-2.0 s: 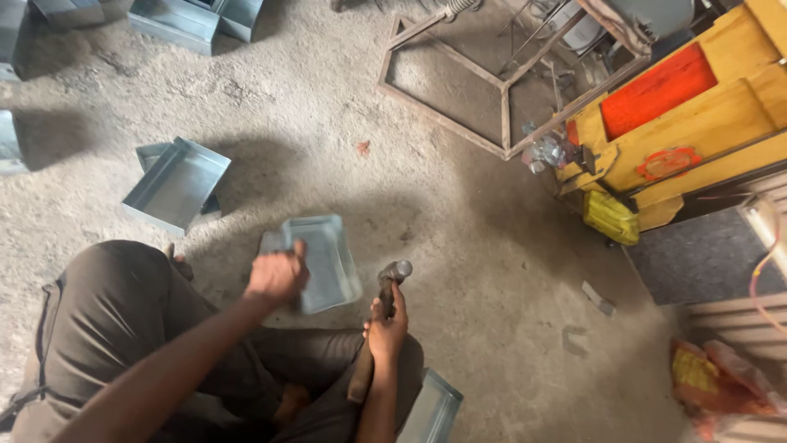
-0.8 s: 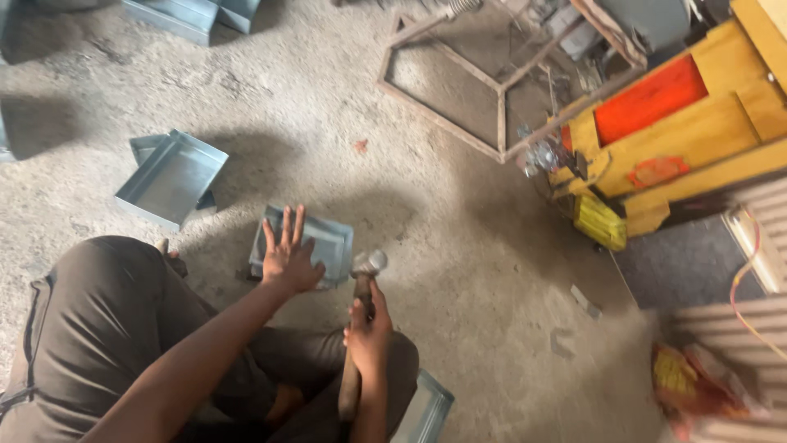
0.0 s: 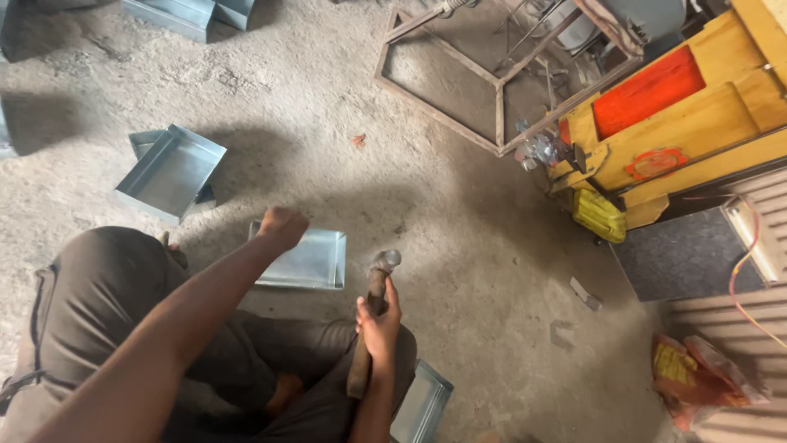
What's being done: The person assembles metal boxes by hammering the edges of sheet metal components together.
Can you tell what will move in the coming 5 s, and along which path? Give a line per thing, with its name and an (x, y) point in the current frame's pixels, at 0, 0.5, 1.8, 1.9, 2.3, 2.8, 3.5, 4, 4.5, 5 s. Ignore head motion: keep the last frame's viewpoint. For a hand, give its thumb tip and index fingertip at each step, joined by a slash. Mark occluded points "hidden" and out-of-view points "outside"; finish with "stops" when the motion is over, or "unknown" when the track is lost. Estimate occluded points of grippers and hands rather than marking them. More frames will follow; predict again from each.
galvanized sheet metal box: (299, 257) (294, 246) (298, 250) (302, 249) (303, 247) (297, 253) (294, 252) (277, 237) (285, 239) (279, 244)
wooden-handled hammer: (376, 292) (394, 273) (299, 267) (316, 260) (308, 258) (380, 275) (336, 282) (336, 279) (395, 289) (340, 273)
left hand: (299, 230)/(299, 225) (296, 240)/(301, 224) (245, 246)/(250, 240) (245, 244)/(251, 238) (245, 251)/(248, 234) (243, 247)/(247, 232) (250, 246)/(247, 239) (252, 221)/(243, 202) (324, 258)/(320, 227) (297, 247)/(291, 224)
right hand: (359, 298)/(383, 274) (376, 286)/(410, 256) (297, 274)/(328, 243) (300, 273)/(332, 242) (293, 278)/(320, 246) (363, 284)/(382, 264) (331, 290)/(357, 266) (324, 292)/(350, 264) (382, 301)/(410, 278) (338, 286)/(359, 263)

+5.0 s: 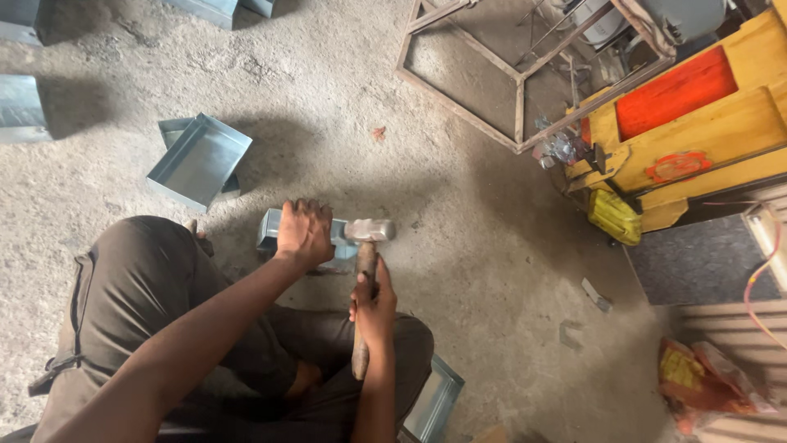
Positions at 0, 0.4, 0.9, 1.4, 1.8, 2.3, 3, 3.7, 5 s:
galvanized sheet metal box: (307, 235) (320, 242) (335, 248) (330, 246) (333, 243) (343, 244) (344, 247) (341, 240) (351, 241)
wooden-handled hammer: (366, 265) (453, 297) (367, 259) (326, 254) (386, 265) (475, 261) (402, 261) (418, 273) (388, 245)
left hand: (324, 238)/(318, 216) (273, 247)/(266, 218) (285, 244)/(285, 231) (281, 250)/(283, 234) (287, 239)/(292, 215) (336, 225)/(344, 210) (332, 232)/(340, 216) (314, 236)/(309, 202) (312, 251)/(310, 236)
right hand: (364, 277)/(384, 255) (416, 288)/(459, 274) (344, 269)/(372, 246) (314, 272)/(339, 246) (367, 282)/(394, 255) (443, 279)/(488, 247) (400, 281)/(419, 246) (402, 292)/(428, 258) (372, 272)/(403, 228)

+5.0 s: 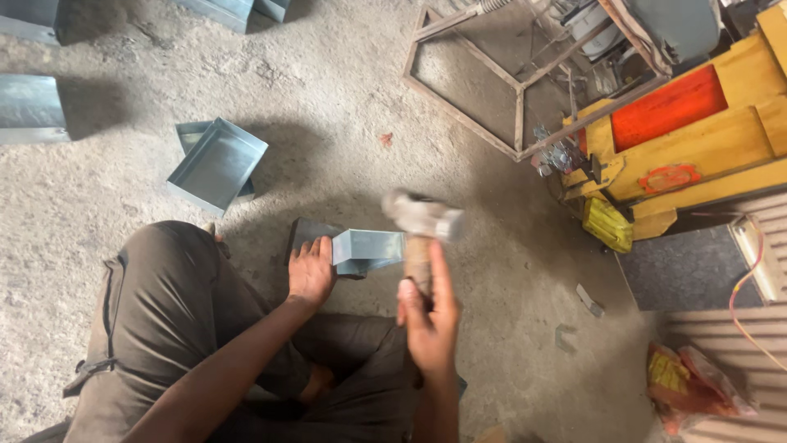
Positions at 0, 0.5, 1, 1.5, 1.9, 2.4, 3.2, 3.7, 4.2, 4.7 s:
galvanized sheet metal box: (366, 251) (364, 250) (359, 249) (357, 252) (322, 254) (324, 246) (346, 245) (359, 249) (353, 250) (352, 257)
wooden-handled hammer: (418, 261) (400, 263) (396, 274) (422, 286) (463, 284) (395, 275) (425, 270) (375, 241) (388, 268) (490, 292)
left hand: (328, 261)/(326, 246) (328, 260)/(327, 246) (325, 257)/(325, 240) (319, 252)/(322, 234) (321, 243)/(331, 225) (322, 246)/(334, 227) (325, 253)/(329, 237) (328, 260)/(328, 243) (325, 257)/(326, 242) (321, 261)/(323, 242)
right hand: (403, 287)/(433, 245) (388, 290)/(407, 250) (392, 293)/(416, 259) (419, 302)/(440, 271) (450, 300)/(477, 272) (387, 287)/(406, 261) (416, 291)/(438, 258) (376, 265)/(389, 224) (377, 290)/(396, 256) (460, 311)/(496, 284)

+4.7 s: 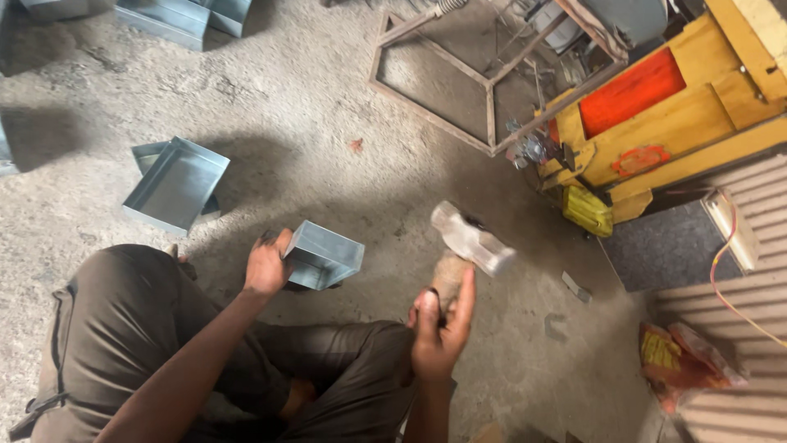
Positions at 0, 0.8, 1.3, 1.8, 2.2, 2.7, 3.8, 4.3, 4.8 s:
galvanized sheet metal box: (322, 256) (325, 249) (316, 266) (297, 301) (301, 302) (315, 247) (322, 254) (302, 263) (319, 248)
wooden-handled hammer: (450, 276) (384, 278) (374, 278) (348, 268) (364, 269) (394, 283) (325, 276) (376, 316) (362, 304)
left hand: (290, 262)/(290, 242) (290, 261)/(288, 242) (296, 258)/(290, 262) (295, 280)/(307, 293) (293, 275)/(310, 292) (282, 253)/(280, 239) (293, 262)/(292, 244) (318, 262)/(323, 234) (274, 247)/(271, 223)
right hand: (422, 297)/(457, 268) (375, 298)/(396, 265) (369, 294)/(390, 264) (350, 277)/(376, 248) (354, 284)/(376, 256) (383, 305)/(404, 275) (325, 296)/(342, 265) (366, 328)/(392, 305) (353, 321)/(374, 294)

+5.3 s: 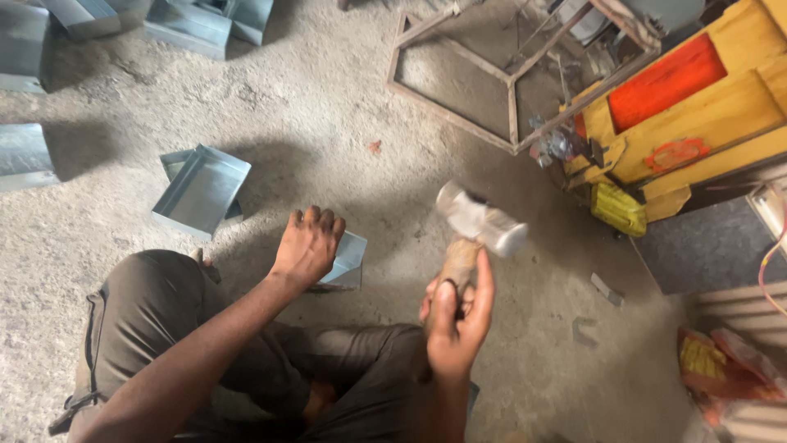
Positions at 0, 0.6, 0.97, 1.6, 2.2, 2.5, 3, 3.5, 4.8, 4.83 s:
wooden-handled hammer: (460, 262) (398, 269) (409, 272) (363, 260) (347, 255) (353, 273) (350, 258) (358, 272) (345, 266) (349, 268)
left hand: (324, 240)/(332, 226) (324, 243)/(333, 227) (302, 251)/(293, 220) (303, 261)/(302, 245) stops
right hand: (439, 286)/(472, 253) (392, 293)/(409, 258) (403, 299)/(422, 265) (359, 286)/(375, 248) (347, 279)/(354, 243) (358, 293)/(375, 259) (349, 285)/(360, 249) (353, 293)/(368, 261) (341, 292)/(354, 257) (345, 293)/(359, 258)

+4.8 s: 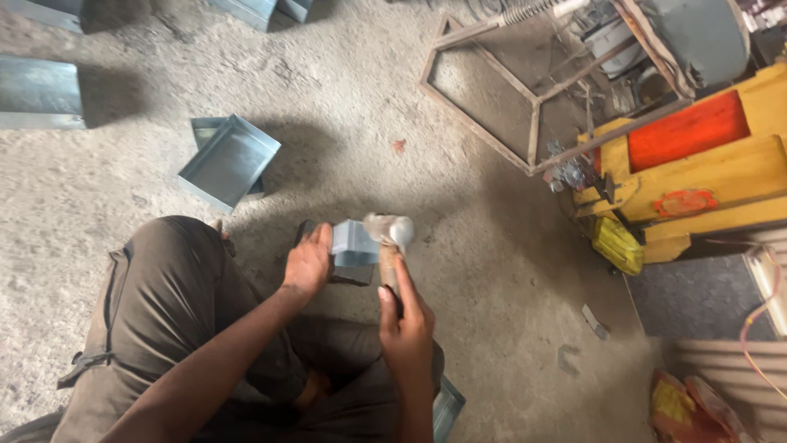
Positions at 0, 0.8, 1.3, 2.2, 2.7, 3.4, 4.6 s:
galvanized sheet metal box: (355, 244) (354, 235) (329, 250) (345, 244) (357, 252) (351, 249) (318, 244)
wooden-handled hammer: (389, 265) (417, 273) (440, 273) (428, 298) (359, 239) (383, 275) (412, 313)
left hand: (325, 248)/(325, 230) (319, 236)/(318, 220) (341, 251)/(350, 230) (329, 252)/(334, 232) (324, 254)/(324, 239) (324, 254)/(326, 236) (320, 265)/(321, 279)
right hand: (382, 289)/(398, 256) (412, 296)/(430, 266) (427, 295)/(447, 269) (412, 316)/(439, 289) (362, 265)/(378, 225) (374, 294)/(401, 263) (405, 310)/(422, 297)

